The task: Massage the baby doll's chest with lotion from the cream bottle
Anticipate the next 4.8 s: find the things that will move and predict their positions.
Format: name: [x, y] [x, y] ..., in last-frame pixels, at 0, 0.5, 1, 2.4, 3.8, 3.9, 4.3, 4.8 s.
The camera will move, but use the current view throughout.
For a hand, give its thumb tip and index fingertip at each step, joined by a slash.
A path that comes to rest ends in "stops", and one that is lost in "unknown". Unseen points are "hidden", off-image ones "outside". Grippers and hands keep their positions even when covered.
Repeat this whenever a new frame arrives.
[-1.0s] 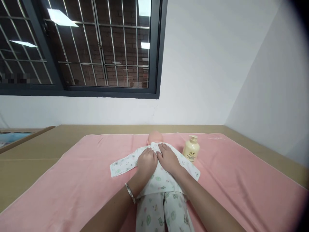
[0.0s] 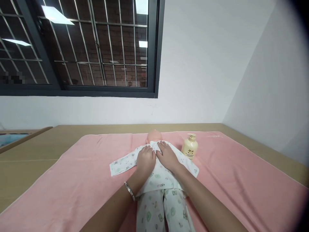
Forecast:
left hand: [152, 151]/[154, 150] [152, 151]/[150, 145] [152, 151]/[151, 145] [152, 151]/[153, 147] [152, 151]/[151, 144] stops
right hand: [158, 150]/[157, 142] [158, 151]/[158, 153] [159, 150]/[158, 144] [158, 150]/[158, 144] [157, 150]/[158, 143] [158, 150]/[158, 143] [158, 150]/[158, 141] [156, 151]/[154, 142]

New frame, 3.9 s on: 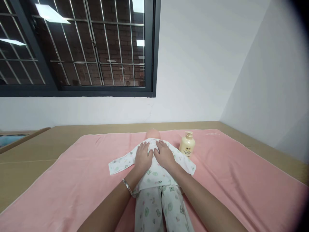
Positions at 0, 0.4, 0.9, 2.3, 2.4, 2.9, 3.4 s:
left hand: [150, 149]/[150, 143] [150, 149]/[150, 143] [149, 149]/[149, 142] [176, 127]/[180, 128] [176, 128]/[181, 128] [174, 132]/[184, 127] unknown
right hand: [156, 148]/[156, 141] [156, 148]/[156, 140] [154, 149]/[152, 140] [195, 134]/[187, 132] [195, 133]/[187, 134] [172, 134]/[165, 129] [144, 156]/[141, 131]

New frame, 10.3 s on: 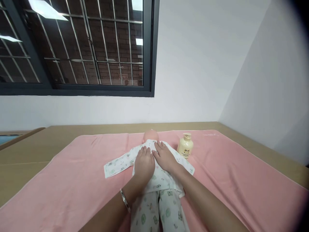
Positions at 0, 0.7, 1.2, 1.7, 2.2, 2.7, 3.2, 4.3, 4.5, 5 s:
left hand: [150, 154]/[150, 148] [148, 152]/[149, 148] [148, 153]/[146, 146] [147, 153]/[146, 146] [149, 155]/[150, 155] [148, 151]/[148, 147] [148, 153]/[150, 153] [147, 153]/[149, 153] [147, 154]/[149, 153] [149, 153]/[150, 148]
right hand: [153, 151]/[154, 143] [153, 152]/[154, 144] [153, 152]/[154, 144] [154, 156]/[153, 154] [153, 151]/[152, 144] [152, 155]/[151, 151] [154, 152]/[152, 146] [152, 152]/[151, 144] [152, 153]/[151, 147] [154, 152]/[152, 149]

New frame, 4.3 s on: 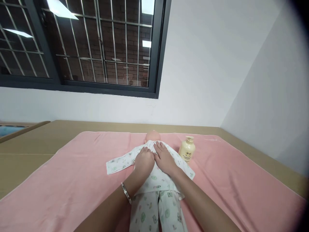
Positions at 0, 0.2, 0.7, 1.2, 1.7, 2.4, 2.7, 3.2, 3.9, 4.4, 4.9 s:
left hand: [149, 153]/[151, 153] [150, 154]/[151, 153] [151, 152]/[152, 147] [151, 152]/[151, 146] [151, 152]/[151, 145] [151, 152]/[152, 147] [153, 157]/[155, 155] [153, 151]/[151, 145] [150, 152]/[152, 150] [149, 152]/[150, 147] [150, 152]/[151, 147]
right hand: [155, 152]/[154, 144] [155, 152]/[153, 147] [157, 152]/[154, 149] [157, 153]/[156, 154] [157, 152]/[154, 145] [157, 152]/[156, 147] [158, 152]/[155, 145] [156, 156]/[156, 157] [158, 153]/[155, 151] [156, 153]/[154, 146] [155, 153]/[155, 144]

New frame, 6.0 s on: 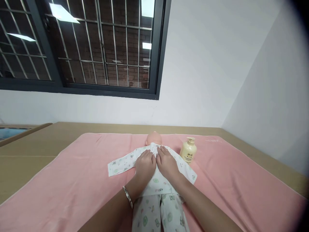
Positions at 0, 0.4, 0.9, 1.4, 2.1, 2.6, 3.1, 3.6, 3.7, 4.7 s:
left hand: [151, 155]/[154, 155] [151, 155]/[153, 149] [151, 156]/[153, 151] [150, 155]/[150, 148] [151, 154]/[150, 148] [151, 154]/[150, 148] [151, 155]/[152, 150] [151, 155]/[153, 153] [151, 154]/[152, 149] [152, 155]/[154, 152]

